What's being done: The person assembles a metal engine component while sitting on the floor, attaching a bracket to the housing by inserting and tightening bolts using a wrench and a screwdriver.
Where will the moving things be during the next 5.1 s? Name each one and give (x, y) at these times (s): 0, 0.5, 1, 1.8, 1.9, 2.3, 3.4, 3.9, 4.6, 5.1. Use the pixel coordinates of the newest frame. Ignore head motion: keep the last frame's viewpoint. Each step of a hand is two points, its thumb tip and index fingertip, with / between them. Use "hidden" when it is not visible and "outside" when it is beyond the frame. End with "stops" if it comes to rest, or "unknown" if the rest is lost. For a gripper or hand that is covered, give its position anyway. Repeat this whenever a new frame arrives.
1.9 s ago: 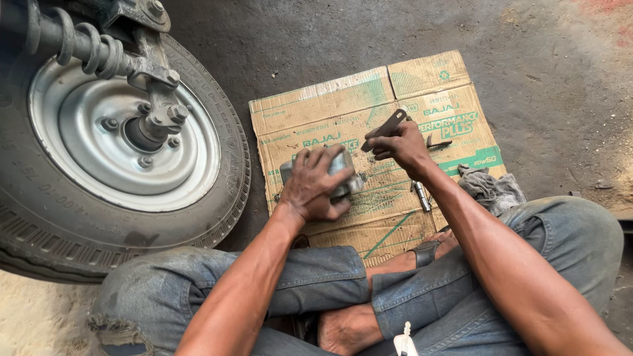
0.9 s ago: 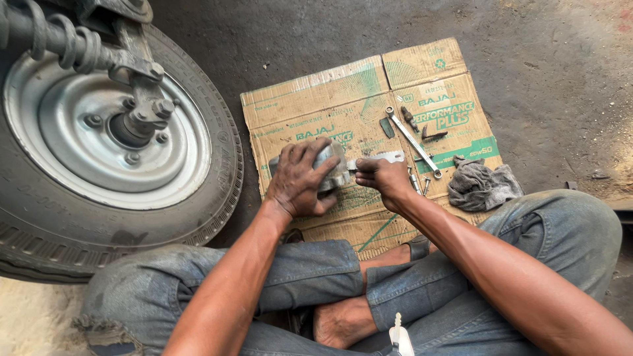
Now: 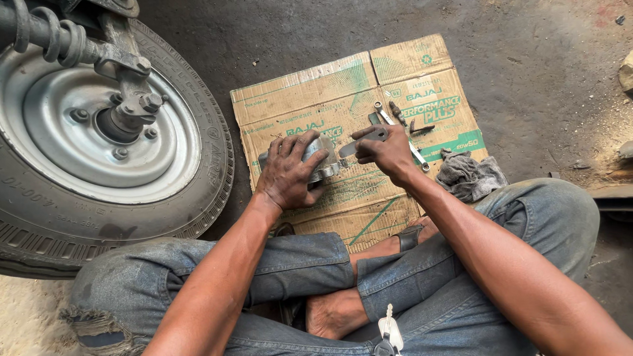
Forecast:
silver metal engine housing: (306, 160) (308, 161) (314, 160) (314, 163) stops
flat steel blade with hole: (362, 142) (353, 158) (348, 157) (349, 167) (350, 162) (345, 163) (347, 169) stops
left hand: (322, 189)/(325, 152) (322, 189)/(326, 155) (324, 182)/(303, 129) (308, 185)/(304, 141) (309, 186)/(304, 142) (311, 188)/(307, 143) stops
right hand: (358, 142)/(354, 137) (348, 158)/(342, 148) (348, 159)/(346, 153) (349, 160)/(350, 153) (353, 161)/(355, 154) (349, 161)/(353, 162) (347, 166)/(349, 172) (349, 170)/(355, 170) (350, 168)/(354, 173) (351, 166)/(355, 177)

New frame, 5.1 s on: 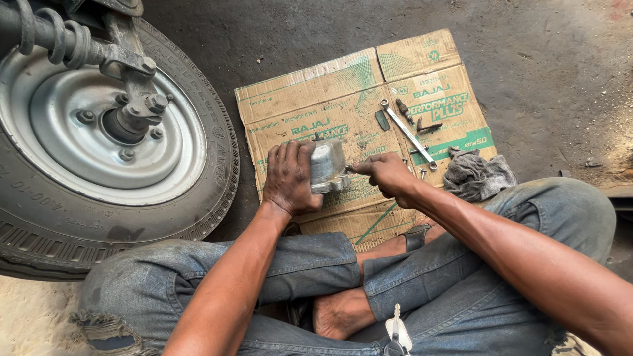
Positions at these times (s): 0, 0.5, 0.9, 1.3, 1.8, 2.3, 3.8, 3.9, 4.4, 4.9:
silver metal engine housing: (320, 165) (321, 166) (322, 165) (321, 161) (319, 161) (321, 163) (321, 146) (320, 142) (323, 139) (329, 137)
flat steel blade with hole: (353, 169) (353, 169) (358, 169) (351, 164) (350, 163) (358, 164) (362, 160) (357, 155) (358, 148) (369, 139)
left hand: (314, 192)/(312, 147) (316, 192)/(312, 147) (316, 190)/(311, 144) (318, 191)/(308, 144) (315, 188)/(308, 143) (315, 190)/(310, 143) (310, 163)/(311, 120) (315, 155)/(312, 115) (324, 147)/(324, 103) (326, 146)/(329, 106)
right hand: (355, 167)/(359, 178) (355, 164)/(356, 173) (353, 166)/(355, 176) (355, 164)/(359, 176) (354, 163)/(356, 174) (360, 164)/(369, 163) (361, 161)/(363, 158) (363, 157)/(372, 167) (365, 150)/(366, 156) (370, 142)/(371, 138)

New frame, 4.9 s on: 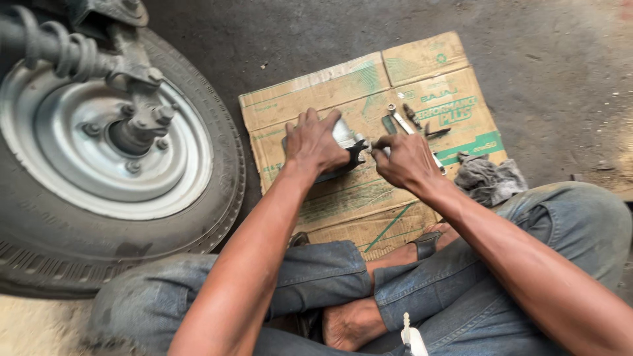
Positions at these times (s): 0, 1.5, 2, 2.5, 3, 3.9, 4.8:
flat steel blade with hole: (377, 149) (378, 147) (369, 154) (380, 147) (373, 127) (355, 129) (365, 128)
left hand: (334, 157)/(336, 117) (340, 155)/(337, 113) (333, 154)/(330, 116) (321, 162)/(332, 117) (316, 158)/(325, 115) (342, 156)/(332, 119) (357, 152)/(332, 123)
right hand: (378, 152)/(379, 149) (378, 151)/(375, 144) (378, 161)/(368, 157) (380, 159)/(377, 139) (370, 130)/(371, 134) (364, 150)/(362, 133) (362, 151)/(359, 143)

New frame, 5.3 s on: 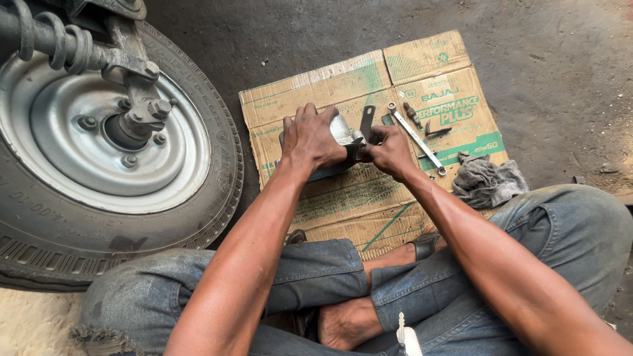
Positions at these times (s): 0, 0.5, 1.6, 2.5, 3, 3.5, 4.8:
flat steel blade with hole: (366, 126) (368, 119) (383, 115) (378, 123) (368, 131) (391, 122) (375, 142)
left hand: (365, 154)/(331, 120) (338, 153)/(333, 118) (327, 153)/(332, 112) (327, 156)/(333, 115) (330, 153)/(332, 116) (319, 155)/(327, 112) (314, 154)/(322, 114)
right hand: (363, 147)/(361, 139) (365, 136)/(366, 131) (374, 124)/(373, 124) (377, 130)/(379, 129) (359, 149)/(363, 152) (373, 133)/(376, 132) (366, 150)/(365, 153)

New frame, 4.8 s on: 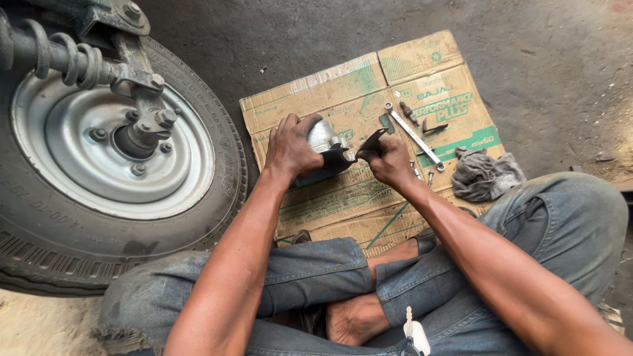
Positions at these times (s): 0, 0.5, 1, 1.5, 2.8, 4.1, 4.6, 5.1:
flat steel blade with hole: (371, 143) (366, 147) (369, 127) (362, 144) (362, 144) (362, 144) (362, 144) (364, 137)
dirty grey rag: (487, 175) (487, 175) (487, 175) (487, 175) (349, 174) (349, 154) (358, 158) (413, 212)
right hand: (362, 152)/(361, 154) (357, 152)/(354, 151) (361, 137)/(358, 140) (388, 162)/(411, 163) (352, 142)/(359, 142) (341, 134)/(328, 128) (358, 154)/(351, 151) (387, 154)/(387, 143)

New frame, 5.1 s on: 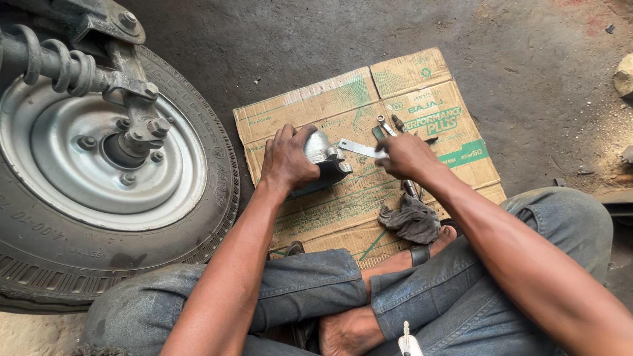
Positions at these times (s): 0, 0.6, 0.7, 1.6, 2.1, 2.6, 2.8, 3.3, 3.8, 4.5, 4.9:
flat steel blade with hole: (362, 149) (361, 149) (362, 150) (359, 140) (354, 143) (351, 141) (357, 140) (360, 137) (366, 143) (365, 143) (358, 142)
left hand: (313, 167)/(314, 130) (314, 168)/(313, 130) (315, 168)/(314, 131) (319, 170)/(314, 132) (319, 169)/(315, 132) (323, 167)/(322, 132) (333, 161)/(325, 129) (333, 160)/(324, 126) (340, 163)/(322, 131) (319, 166)/(314, 128) (325, 166)/(314, 129)
right hand: (380, 164)/(380, 154) (389, 155)/(386, 154) (390, 161)/(388, 159) (354, 158)/(355, 160) (354, 162)/(357, 164) (355, 165)/(364, 166) (357, 165)/(366, 165) (355, 162)/(361, 164) (358, 159)/(360, 158) (352, 156)/(352, 157) (352, 157)/(353, 157)

